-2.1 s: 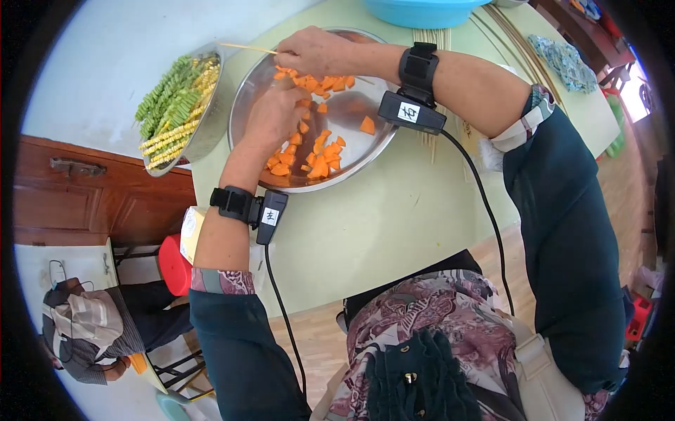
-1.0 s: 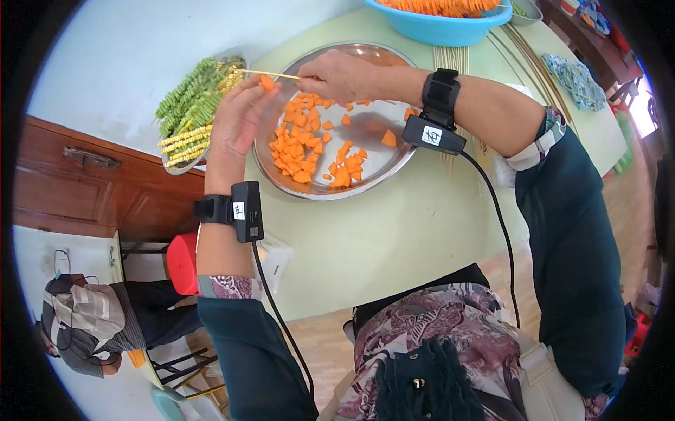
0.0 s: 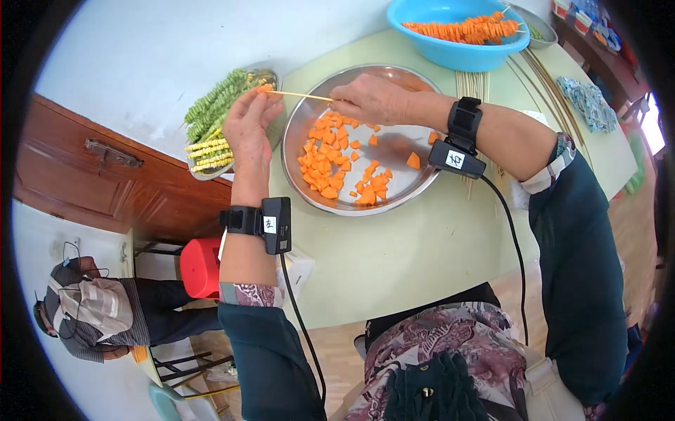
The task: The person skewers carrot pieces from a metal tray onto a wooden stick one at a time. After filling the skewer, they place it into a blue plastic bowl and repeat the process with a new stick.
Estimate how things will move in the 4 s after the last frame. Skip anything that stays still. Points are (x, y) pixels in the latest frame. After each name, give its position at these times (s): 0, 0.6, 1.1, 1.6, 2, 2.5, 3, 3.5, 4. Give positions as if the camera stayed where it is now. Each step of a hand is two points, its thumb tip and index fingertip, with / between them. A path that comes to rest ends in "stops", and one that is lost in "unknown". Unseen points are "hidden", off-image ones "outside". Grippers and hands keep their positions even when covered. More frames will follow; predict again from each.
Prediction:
wooden skewer with carrot pieces: (340, 102) (340, 102) (339, 113) (338, 109) (334, 107) (327, 105) (330, 105) (343, 77) (347, 94)
carrot piece: (265, 89) (265, 89) (271, 89) (308, 95) (304, 94) (287, 94) (310, 102) (328, 71) (336, 91)
left hand: (261, 94)/(260, 88) (265, 94)/(262, 87) (269, 95)/(270, 88) (303, 101)/(306, 94) (301, 97)/(302, 92) (286, 98)/(287, 91) (303, 104)/(305, 99) (307, 107)/(300, 94) (329, 136)/(323, 119)
right hand: (335, 105)/(344, 106) (337, 104)/(350, 109) (338, 115)/(343, 127) (335, 112)/(339, 124) (326, 122)/(324, 111) (327, 122)/(325, 105) (329, 122)/(321, 97) (348, 89)/(346, 69) (351, 104)/(354, 100)

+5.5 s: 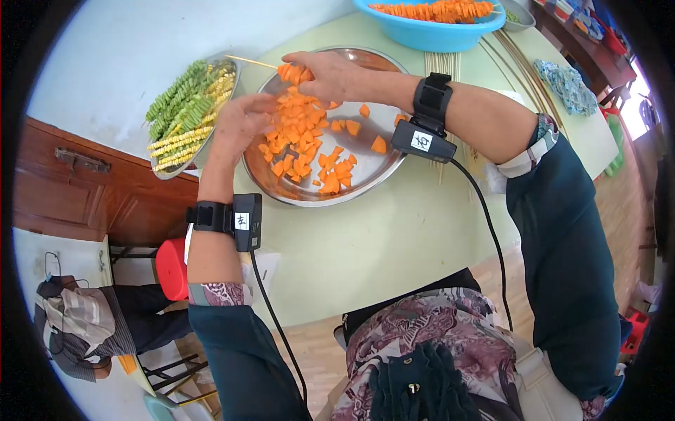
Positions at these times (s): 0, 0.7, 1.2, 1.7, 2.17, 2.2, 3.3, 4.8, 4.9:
wooden skewer with carrot pieces: (298, 75) (294, 81) (295, 86) (286, 82) (290, 91) (289, 92) (283, 101) stops
carrot piece: (283, 71) (278, 77) (278, 82) (268, 79) hidden hidden hidden hidden hidden
carrot piece: hidden hidden hidden (227, 82) (204, 87) (204, 86) (204, 86) (218, 81) (221, 80)
left hand: (269, 112)/(274, 99) (285, 125)/(293, 113) (285, 126)/(293, 114) (225, 85)/(232, 79) (205, 90)/(207, 81) (205, 90)/(207, 82) (203, 90)/(208, 81) (215, 85)/(219, 75) (222, 83)/(226, 73)
right hand: (307, 86)/(287, 59) (302, 86)/(281, 66) (301, 97)/(287, 75) (294, 95)/(256, 65) (305, 100)/(266, 82) (305, 100)/(266, 82) (303, 117)/(263, 94) (299, 119)/(270, 99) (298, 117)/(269, 100)

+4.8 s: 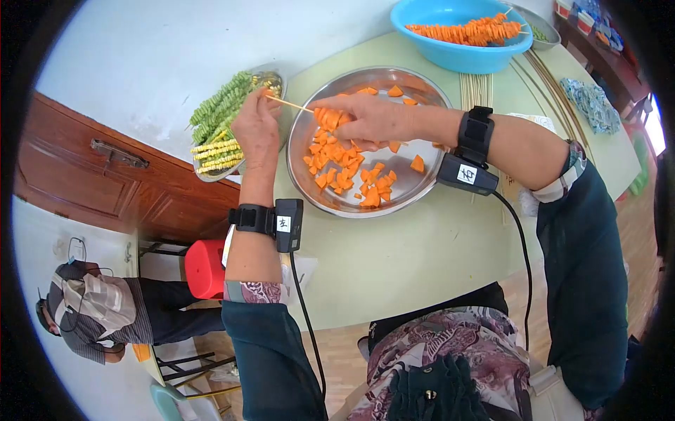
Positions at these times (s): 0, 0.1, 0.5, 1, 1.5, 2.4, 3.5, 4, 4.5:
wooden skewer with carrot pieces: (333, 118) (333, 116) (332, 101) (329, 101) (330, 97) (348, 74) (346, 83) (340, 92) (337, 105)
carrot piece: (267, 94) (270, 94) (314, 93) (311, 93) (312, 90) (333, 65) (328, 73) (320, 85) (317, 100)
carrot piece: hidden hidden hidden hidden hidden hidden hidden (284, 98) (252, 96)
left hand: (264, 97)/(268, 88) (272, 96)/(275, 87) (311, 100)/(312, 85) (308, 100)/(307, 82) (310, 98)/(306, 81) (334, 141)/(339, 134) (335, 143)/(351, 128) (287, 100)/(283, 92) (259, 99)/(251, 91)
right hand: (346, 136)/(318, 115) (346, 135)/(318, 116) (339, 117)/(328, 108) (340, 120)/(321, 89) (341, 111)/(322, 79) (357, 86)/(343, 60) (353, 91)/(336, 69) (351, 104)/(327, 78) (354, 116)/(321, 90)

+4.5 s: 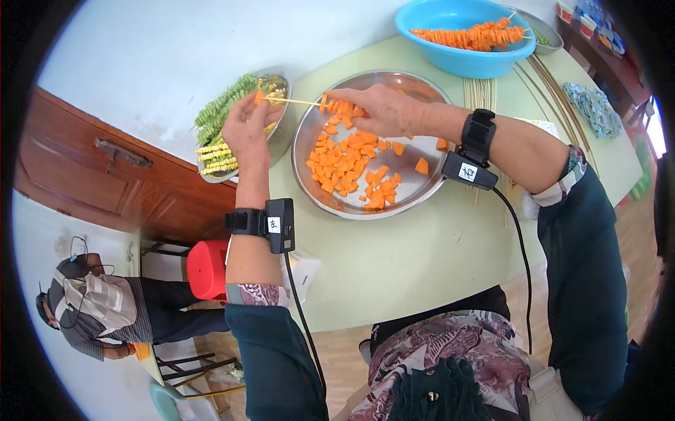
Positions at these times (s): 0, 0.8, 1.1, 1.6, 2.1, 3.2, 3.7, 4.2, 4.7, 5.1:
carrot piece: (258, 98) (261, 99) (261, 99) (265, 100) (271, 100) (326, 104) (329, 106) (325, 92) (336, 93) (334, 96)
left hand: (266, 101)/(258, 93) (264, 102)/(261, 95) (264, 102)/(260, 96) (268, 103)/(265, 96) (272, 103)/(271, 97) (319, 108)/(321, 101) (323, 113)/(327, 104) (322, 105)/(320, 91) (331, 141)/(341, 129) (326, 146)/(330, 135)
right hand: (360, 120)/(328, 93) (361, 121)/(333, 97) (361, 123)/(332, 99) (360, 126)/(333, 100) (363, 123)/(334, 98) (359, 126)/(339, 103) (365, 129)/(335, 93) (358, 114)/(331, 82) (368, 111)/(344, 80) (366, 113)/(341, 86)

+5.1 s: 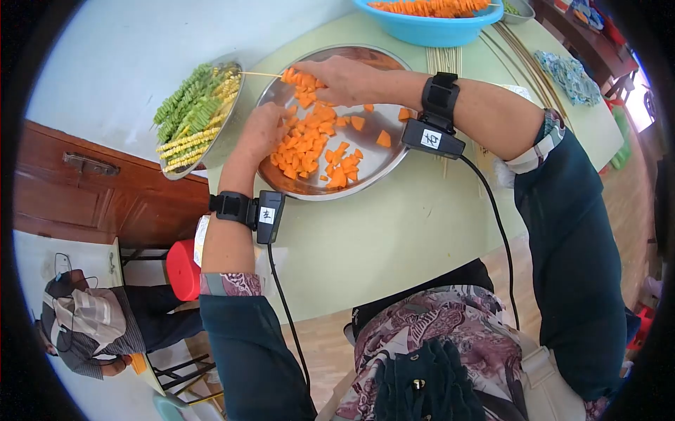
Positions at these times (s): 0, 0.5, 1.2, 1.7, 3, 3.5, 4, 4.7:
wooden skewer with carrot pieces: (304, 80) (303, 83) (300, 86) (300, 87) (298, 91) stops
carrot piece: (286, 76) (285, 79) (282, 82) (282, 83) (277, 88) (280, 88) (276, 92) hidden
carrot piece: hidden hidden hidden (275, 102) (219, 91) (222, 89) (229, 86) (276, 87)
left hand: (283, 128)/(286, 117) (286, 126)/(286, 116) (277, 116)/(275, 112) (274, 108)/(274, 100) (221, 93)/(216, 87) (224, 91)/(222, 85) (229, 93)/(226, 82) (275, 95)/(277, 83)
right hand: (320, 89)/(292, 65) (321, 91)/(293, 70) (316, 102)/(298, 74) (317, 102)/(296, 76) (315, 98)/(287, 82) (319, 102)/(293, 82) (314, 103)/(287, 86) (319, 104)/(296, 88)

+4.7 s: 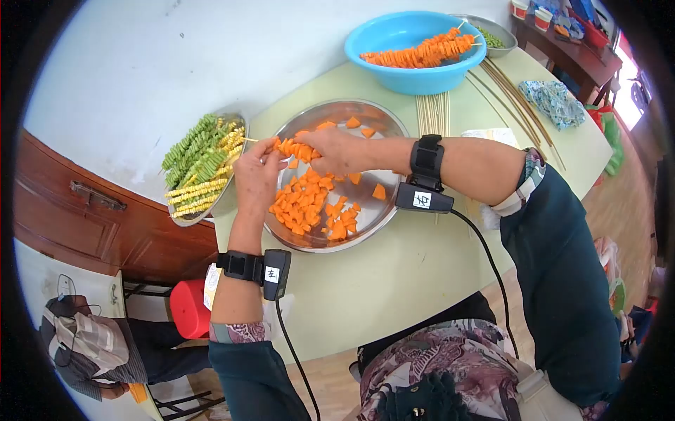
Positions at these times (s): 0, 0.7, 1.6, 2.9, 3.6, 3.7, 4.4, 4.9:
wooden skewer with carrot pieces: (301, 151) (302, 132) (298, 125) (295, 146) (297, 149) (297, 149) (297, 152) (293, 159)
carrot piece: (277, 144) (284, 126) (279, 120) (271, 145) (274, 147) (274, 147) (273, 148) (270, 154)
left hand: (277, 152)/(279, 140) (282, 164)/(283, 148) (295, 171)/(294, 171) (225, 148)/(221, 141) (227, 145)/(221, 141) stops
right hand: (317, 162)/(296, 145) (319, 143)/(297, 121) (314, 137)/(297, 117) (312, 154)/(287, 134) (306, 162)/(293, 142) (314, 159)/(290, 140) (312, 163)/(293, 145) (311, 175)/(292, 166)

